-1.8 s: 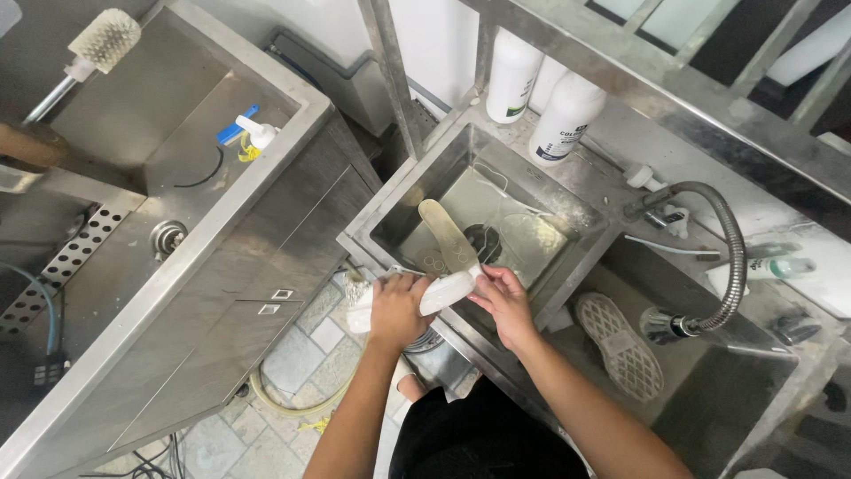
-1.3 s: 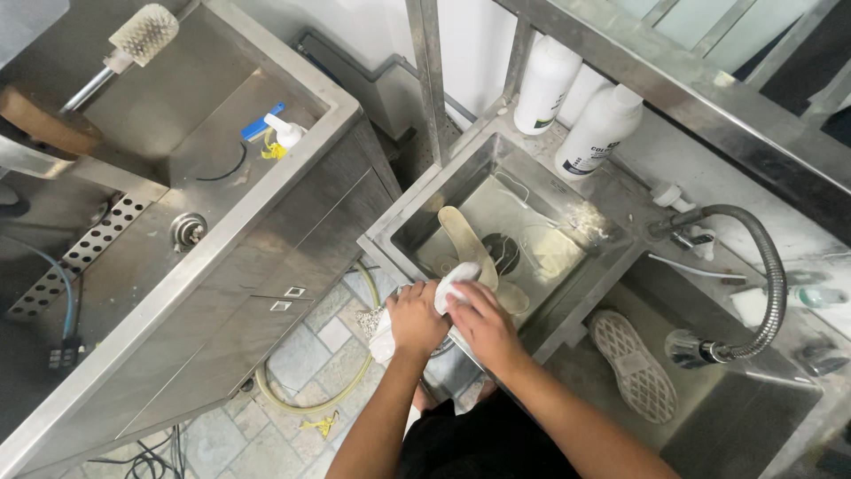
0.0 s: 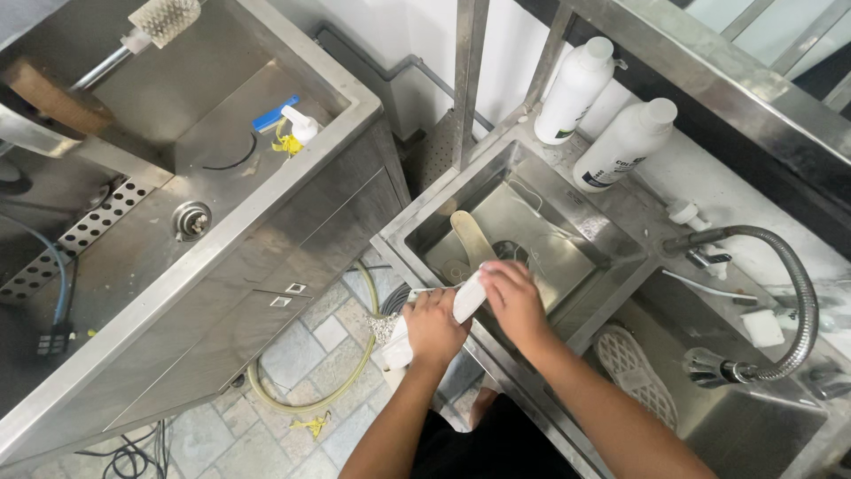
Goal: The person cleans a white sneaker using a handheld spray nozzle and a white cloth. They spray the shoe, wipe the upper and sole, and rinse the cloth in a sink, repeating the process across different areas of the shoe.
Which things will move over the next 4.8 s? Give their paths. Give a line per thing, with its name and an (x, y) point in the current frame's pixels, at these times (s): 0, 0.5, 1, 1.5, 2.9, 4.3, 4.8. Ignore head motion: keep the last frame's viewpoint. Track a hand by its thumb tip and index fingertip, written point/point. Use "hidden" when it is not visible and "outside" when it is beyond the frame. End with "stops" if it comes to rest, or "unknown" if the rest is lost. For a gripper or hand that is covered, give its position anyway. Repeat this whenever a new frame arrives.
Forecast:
white sneaker with glitter heel: (428, 319) (429, 317) (428, 319) (432, 325) (438, 329) (460, 303) (464, 299)
small white cleaning cloth: (483, 273) (479, 277) (474, 291) (477, 283) (489, 287) (514, 276) (512, 255)
left hand: (468, 319)/(453, 297) (467, 318)/(452, 296) (465, 317)/(452, 298) (472, 322)/(454, 290) (478, 330)/(465, 295) (494, 310)/(481, 261) (456, 352)/(429, 291)
right hand: (478, 286)/(477, 280) (481, 292)/(478, 284) (473, 301)/(475, 292) (483, 284)/(481, 282) (487, 296)/(490, 292) (508, 284)/(516, 271) (503, 270)/(511, 254)

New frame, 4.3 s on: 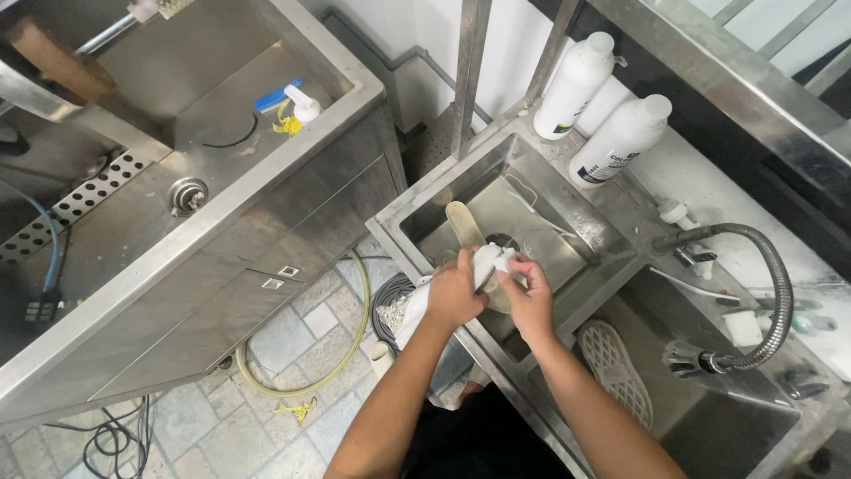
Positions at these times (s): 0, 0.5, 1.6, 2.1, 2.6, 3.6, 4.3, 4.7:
white sneaker with glitter heel: (449, 287) (453, 283) (458, 287) (460, 289) (470, 288) stops
small white cleaning cloth: (504, 262) (503, 242) (506, 264) (507, 260) (472, 291) (463, 292) (482, 294) (477, 289)
left hand: (482, 295)/(473, 247) (443, 334)/(419, 274) (449, 334)/(427, 274) (445, 311)/(419, 278) (460, 288)/(439, 289) (458, 285)/(441, 289) (452, 277)/(437, 289) (460, 266)/(449, 268)
right hand: (497, 270)/(505, 258) (494, 256)/(502, 241) (499, 269)/(501, 258) (502, 274)/(500, 257) (474, 302)/(473, 295) (469, 308)/(465, 298) (476, 305)/(475, 296) (487, 300)/(477, 297)

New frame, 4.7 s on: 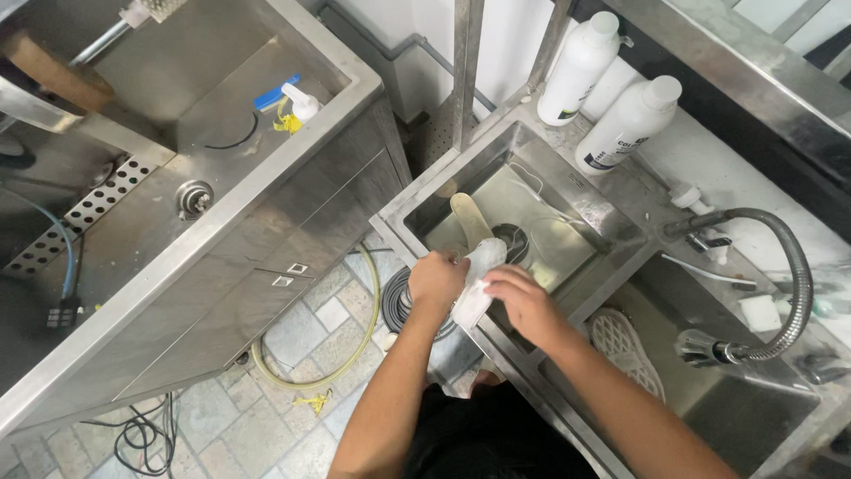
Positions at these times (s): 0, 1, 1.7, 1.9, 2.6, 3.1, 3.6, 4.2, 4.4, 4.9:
white sneaker with glitter heel: (476, 282) (473, 284) (467, 280) (459, 275) (439, 273) (434, 276) (434, 278) (436, 294) (435, 299) (440, 308)
small white cleaning cloth: (484, 285) (592, 360) (570, 300) (502, 301) (450, 268) (451, 275) (450, 260) (439, 253) (466, 272) (466, 283)
left hand: (467, 261)/(456, 262) (459, 262)/(445, 271) (454, 267)/(433, 268) (457, 297)/(434, 264) (440, 280)/(430, 261) (433, 281)/(427, 260) (431, 284)/(425, 263) (409, 286)/(417, 273) (390, 312)/(401, 294) (439, 350)/(398, 307)
right hand: (495, 295)/(485, 293) (584, 352)/(589, 345) (562, 306)/(568, 295) (501, 322)/(503, 306) (452, 279)/(460, 276) (452, 289)/(461, 284) (452, 270)/(456, 268) (445, 265)/(447, 260) (464, 276)/(470, 269) (459, 300)/(465, 292)

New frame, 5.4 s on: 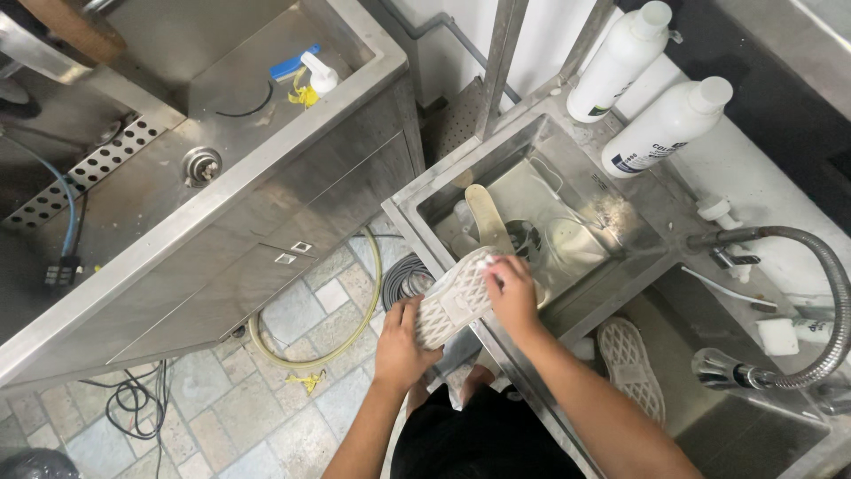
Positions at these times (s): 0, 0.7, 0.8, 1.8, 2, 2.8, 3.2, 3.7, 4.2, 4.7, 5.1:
small white cleaning cloth: (485, 263) (493, 254) (491, 250) (452, 284) (482, 245) (453, 288) (479, 281) (480, 287) (473, 298) (491, 275) (422, 319)
left hand: (438, 351)/(421, 296) (440, 352)/(427, 290) (440, 352)/(427, 290) (440, 353)/(428, 291) (440, 350)/(429, 289) (444, 353)/(430, 287) (446, 354)/(431, 286) (450, 354)/(434, 285) (450, 354)/(435, 285) (440, 353)/(415, 298) (448, 343)/(425, 290)
right hand: (481, 276)/(484, 274) (484, 266)/(484, 263) (488, 254)/(489, 252) (469, 279)/(461, 273) (482, 258)/(473, 247) (451, 296)/(450, 288) (477, 286)/(479, 279) (480, 292)/(479, 283) (477, 299)/(476, 291) (481, 282)/(487, 272) (439, 324)/(434, 318)

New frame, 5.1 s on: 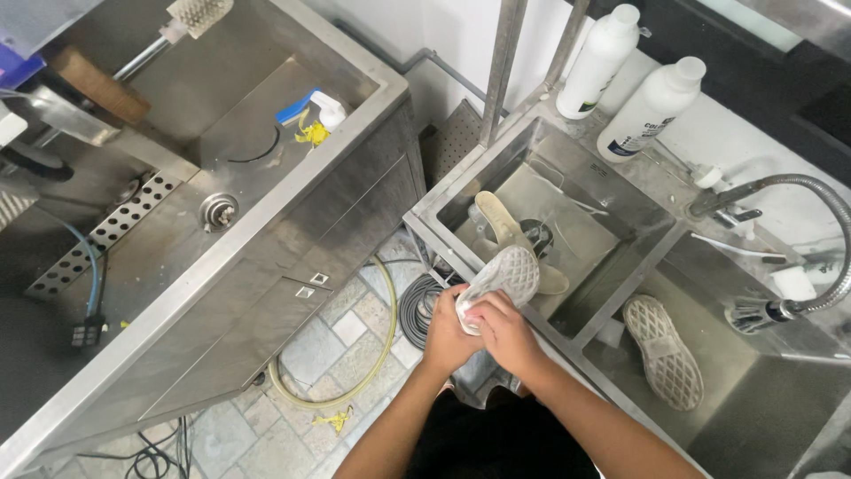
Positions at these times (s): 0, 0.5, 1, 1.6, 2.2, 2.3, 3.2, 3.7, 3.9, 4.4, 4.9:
white sneaker with glitter heel: (499, 286) (501, 288) (451, 287) (519, 305) (417, 283) (386, 280) (396, 287) (505, 291) (505, 287) (481, 279) (380, 233)
small white cleaning cloth: (467, 314) (486, 289) (640, 310) (630, 360) hidden hidden hidden (604, 352) (604, 352) (604, 352) hidden
left hand: (494, 334)/(463, 287) (502, 335)/(465, 292) (408, 321)/(423, 308) (471, 332)/(495, 329) (410, 336)/(406, 302) (380, 336)/(378, 300) (360, 323)/(384, 302) (463, 299)/(484, 299) (469, 296)/(482, 298) (448, 294)/(458, 289) (360, 276)/(366, 250)
right hand: (485, 314)/(480, 309) (502, 296)/(500, 291) (633, 312)/(647, 306) (621, 356)/(634, 329) (599, 312)/(612, 307) (555, 283)/(563, 276) (527, 312)/(539, 304) (644, 364)/(648, 366) (651, 352)/(657, 364) (615, 306)/(613, 314) (572, 266)/(592, 263)

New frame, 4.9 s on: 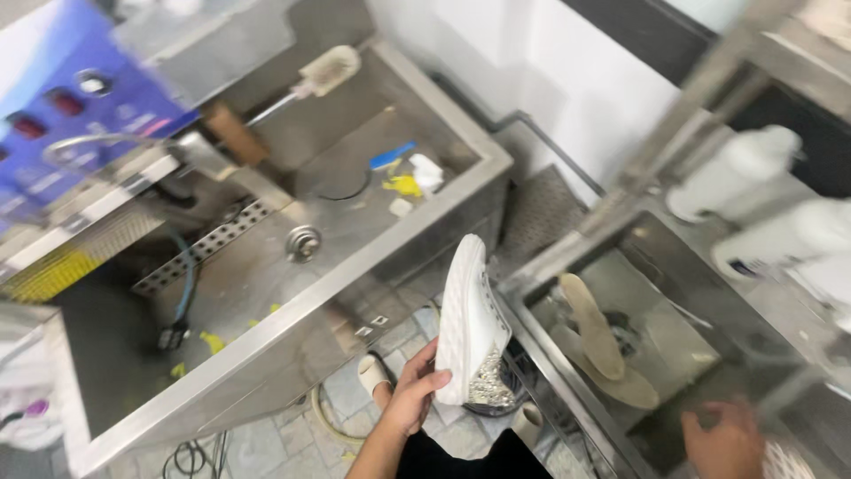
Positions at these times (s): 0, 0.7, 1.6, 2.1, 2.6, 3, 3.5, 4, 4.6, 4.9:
white sneaker with glitter heel: (471, 326) (266, 249) (347, 217) (333, 208) (265, 267) (146, 377) (69, 443) (86, 377) (256, 335) (225, 346)
blue spray gun with white tank: hidden outside outside outside outside outside outside (119, 248) (349, 228) (331, 230)
left hand: (446, 375)/(450, 336) (234, 296)/(233, 276) outside (304, 204)/(294, 211) (237, 249)/(261, 248) (116, 381)/(162, 363) (21, 468)/(80, 423) (37, 400)/(90, 354) (229, 328)/(255, 324) (200, 332)/(232, 334)
right hand: (679, 398)/(703, 398) (310, 255)/(315, 259) (362, 212)/(368, 215) (360, 215)/(363, 216) (248, 210)/(258, 204) outside outside (113, 282)/(114, 269) (339, 256)/(348, 252) (321, 259)/(326, 249)

